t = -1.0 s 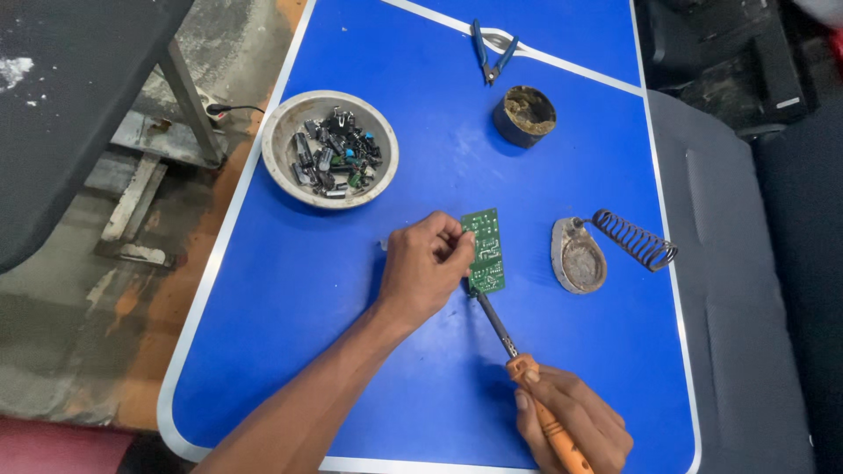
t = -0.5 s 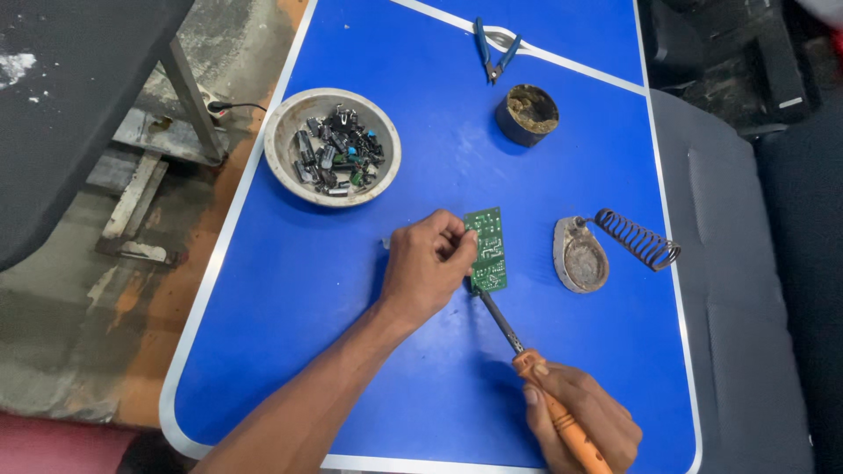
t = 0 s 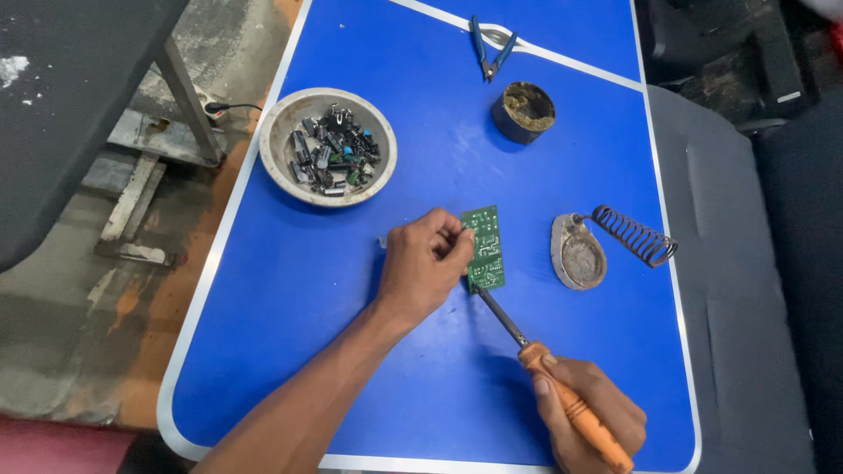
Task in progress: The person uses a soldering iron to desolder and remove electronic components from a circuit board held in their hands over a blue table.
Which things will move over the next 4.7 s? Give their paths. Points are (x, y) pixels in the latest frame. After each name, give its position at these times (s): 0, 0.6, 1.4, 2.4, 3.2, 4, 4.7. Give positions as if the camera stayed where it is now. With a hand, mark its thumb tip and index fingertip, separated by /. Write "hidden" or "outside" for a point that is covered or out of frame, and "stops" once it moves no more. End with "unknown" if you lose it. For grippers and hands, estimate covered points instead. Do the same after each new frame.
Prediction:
orange-handled soldering iron: (537, 361) (526, 370) (549, 360) (544, 360) (554, 349) stops
right hand: (540, 375)/(542, 366) (524, 384)/(526, 372) (559, 371)/(563, 355) (553, 371)/(560, 358) (556, 349)/(559, 346) (547, 353)/(553, 347) (547, 357)/(555, 351)

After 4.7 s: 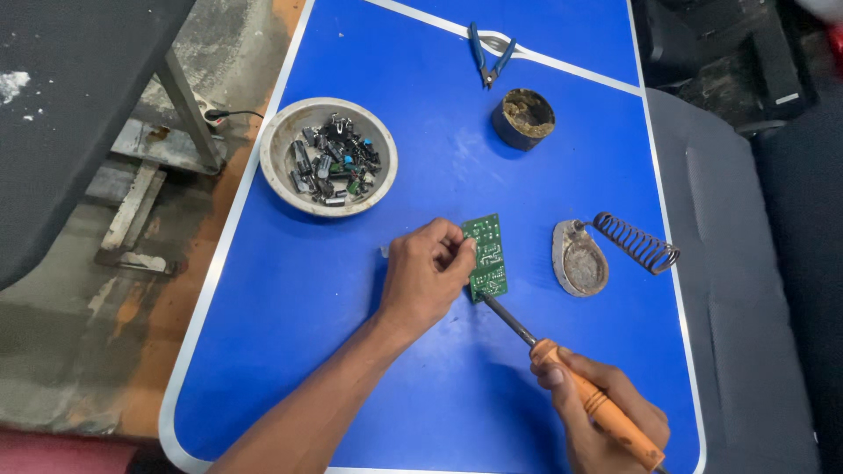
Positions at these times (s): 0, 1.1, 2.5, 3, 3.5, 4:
orange-handled soldering iron: (551, 358) (547, 364) (544, 367) stops
right hand: (550, 364)/(557, 358) (554, 374)/(562, 363) (552, 383)/(560, 367) (534, 385)/(538, 370) stops

